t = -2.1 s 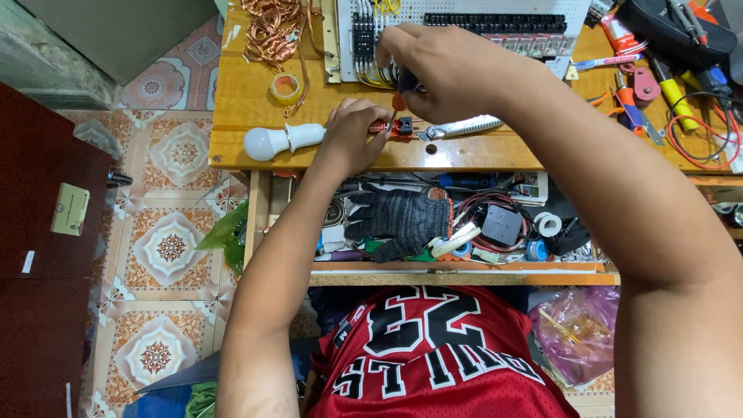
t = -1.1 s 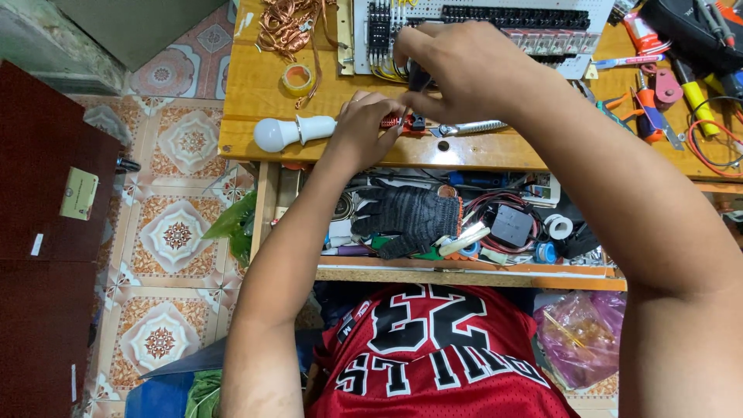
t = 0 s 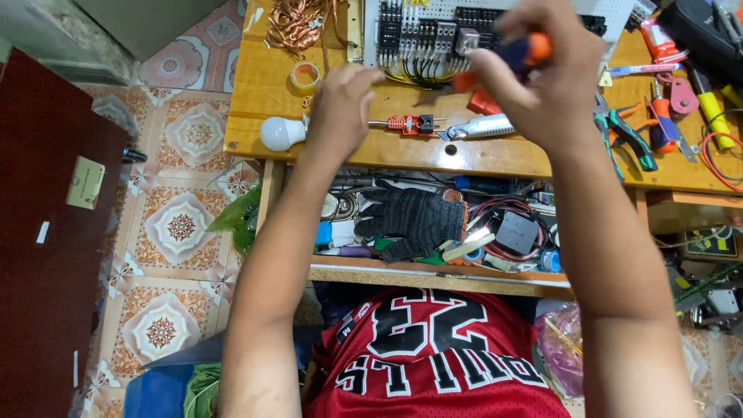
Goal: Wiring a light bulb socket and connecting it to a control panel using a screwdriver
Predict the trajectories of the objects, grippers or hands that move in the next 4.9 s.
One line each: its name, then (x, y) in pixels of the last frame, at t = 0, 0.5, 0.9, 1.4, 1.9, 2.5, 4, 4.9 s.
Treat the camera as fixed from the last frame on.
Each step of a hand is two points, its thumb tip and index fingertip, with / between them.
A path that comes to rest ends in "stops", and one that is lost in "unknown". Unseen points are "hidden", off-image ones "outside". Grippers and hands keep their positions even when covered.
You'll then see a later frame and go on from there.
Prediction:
orange and blue screwdriver: (488, 70) (534, 110) (546, 93) (515, 111) (509, 113) (499, 113) (484, 108) (459, 107)
left hand: (369, 95)/(382, 76) (385, 98)/(385, 95) (425, 104)/(425, 98) (438, 120)/(433, 103) (432, 123)/(432, 108) (428, 127)/(434, 101) (412, 139)/(412, 113) (409, 139)/(410, 118)
right hand: (474, 49)/(505, 32) (555, 89)/(563, 86) (585, 82)/(585, 81) (547, 99)/(552, 94) (533, 103)/(541, 98) (517, 106)/(527, 99) (494, 103)/(511, 95) (453, 107)/(469, 98)

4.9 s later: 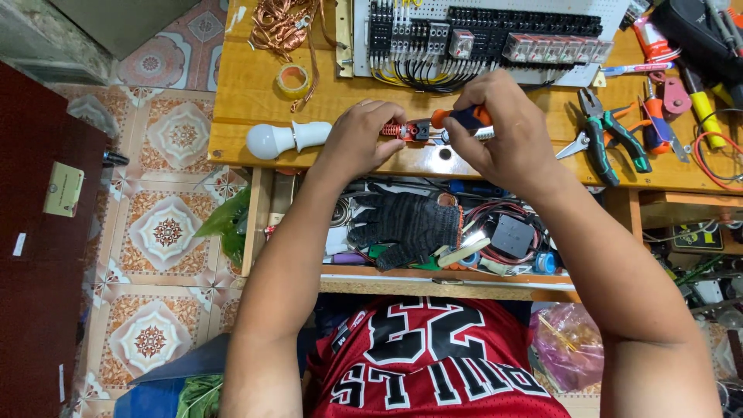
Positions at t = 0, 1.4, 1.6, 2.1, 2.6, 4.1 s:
orange and blue screwdriver: (453, 118) (453, 116) (458, 115) (457, 115) (466, 114) (442, 86)
left hand: (400, 146)/(400, 125) (401, 144)/(402, 118) (401, 144)/(402, 118) (401, 144)/(402, 117) (408, 140)/(409, 117) (376, 125)/(407, 115)
right hand: (446, 118)/(462, 109) (449, 113)/(466, 102) (454, 110)/(471, 100) (452, 112)/(469, 103) (464, 109)/(480, 98) (434, 79)/(448, 65)

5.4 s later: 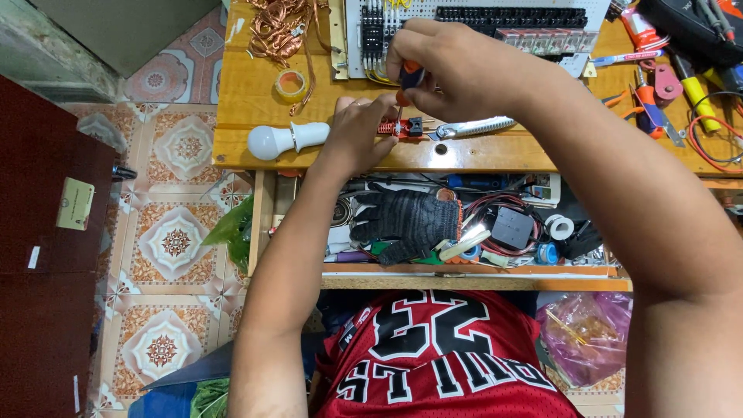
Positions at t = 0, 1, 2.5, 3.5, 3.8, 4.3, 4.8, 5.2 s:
orange and blue screwdriver: (407, 85) (417, 80) (393, 96) (404, 78) (426, 68) (420, 127) (419, 129) (446, 98)
right hand: (411, 94)/(395, 73) (394, 102)/(414, 58) (399, 92)/(378, 69) (385, 83)/(396, 38) (416, 88)/(424, 74) (414, 146)/(416, 125) (414, 146)/(415, 124) (424, 108)/(433, 101)

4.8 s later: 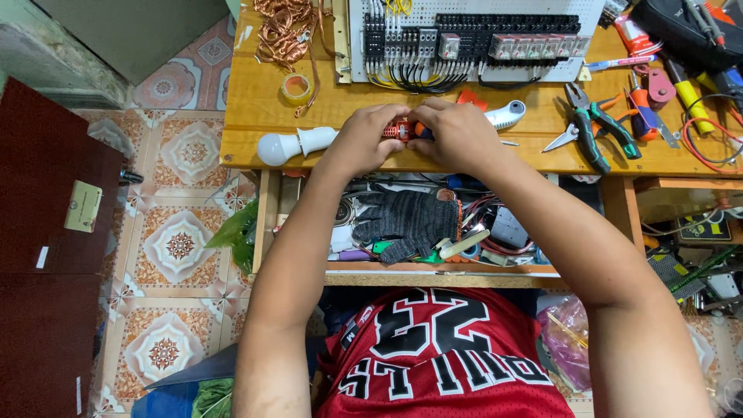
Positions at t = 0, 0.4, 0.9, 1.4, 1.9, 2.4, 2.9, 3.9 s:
orange and blue screwdriver: (421, 130) (447, 98) (442, 101) (434, 99) (422, 116) (407, 109) (411, 105) (410, 99)
left hand: (400, 145)/(409, 114) (404, 143)/(406, 117) (401, 143)/(409, 113) (399, 143)/(409, 116) (404, 144)/(409, 122) (399, 143)/(390, 137) (401, 145)/(397, 131) (399, 143)/(391, 133)
right hand: (416, 146)/(417, 125) (426, 108)/(435, 101) (426, 105)/(440, 88) (418, 108)/(431, 89) (416, 132)/(422, 110) (414, 108)/(409, 102) (419, 99)/(410, 88) (406, 105)/(423, 71)

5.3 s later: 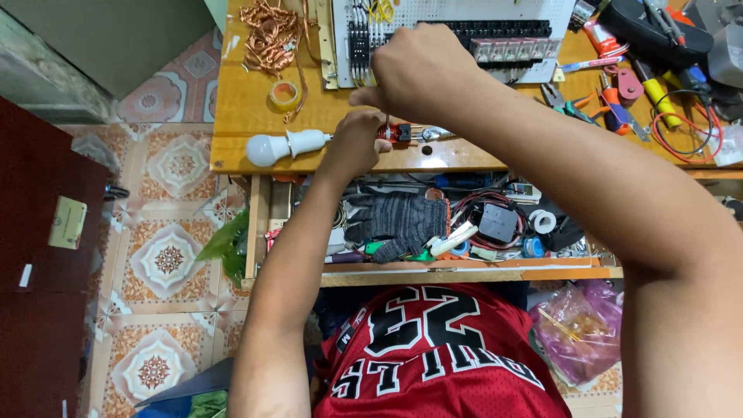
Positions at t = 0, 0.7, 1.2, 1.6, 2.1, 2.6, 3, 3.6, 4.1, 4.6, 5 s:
orange and blue screwdriver: (388, 118) (392, 118) (417, 101) (417, 112) (408, 121) hidden hidden hidden hidden hidden hidden
left hand: (386, 146)/(383, 134) (385, 146)/(382, 138) (390, 147)/(394, 124) (388, 146)/(395, 121) (389, 145)/(390, 120) (387, 144)/(394, 130) (383, 137)/(384, 139) stops
right hand: (350, 100)/(411, 90) (388, 104)/(399, 84) (401, 98)/(426, 92) (401, 107)/(428, 104) (391, 117)/(416, 106) (390, 164)/(382, 151) (402, 155)/(390, 127) (412, 140)/(427, 144) (395, 150)/(403, 129) (401, 140)/(404, 128) (398, 138)/(401, 128)

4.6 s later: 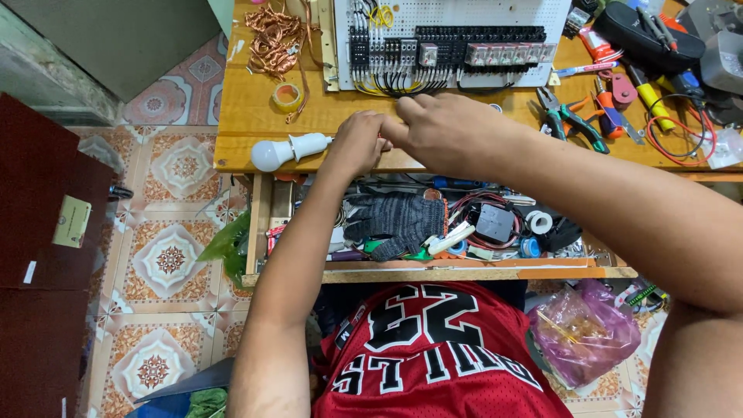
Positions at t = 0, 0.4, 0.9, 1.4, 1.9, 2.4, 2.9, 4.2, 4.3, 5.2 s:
orange and blue screwdriver: hidden hidden hidden hidden hidden hidden (424, 115) (390, 120) (391, 119) (396, 110)
left hand: (384, 142)/(385, 140) (387, 141)/(385, 135) (391, 141)/(391, 122) (383, 141)/(385, 127) (383, 141)/(384, 130) (392, 139)/(392, 124) (397, 144)/(392, 123) (398, 145)/(388, 131) (398, 144)/(381, 138) (394, 148)/(386, 132)
right hand: (398, 137)/(401, 127) (396, 137)/(399, 127) (379, 133)/(411, 120) (399, 145)/(404, 141) (398, 143)/(401, 140) (397, 133)/(422, 135) (415, 115)/(427, 104) (395, 116)/(391, 108) (390, 125)/(387, 121) (406, 102)/(399, 91)

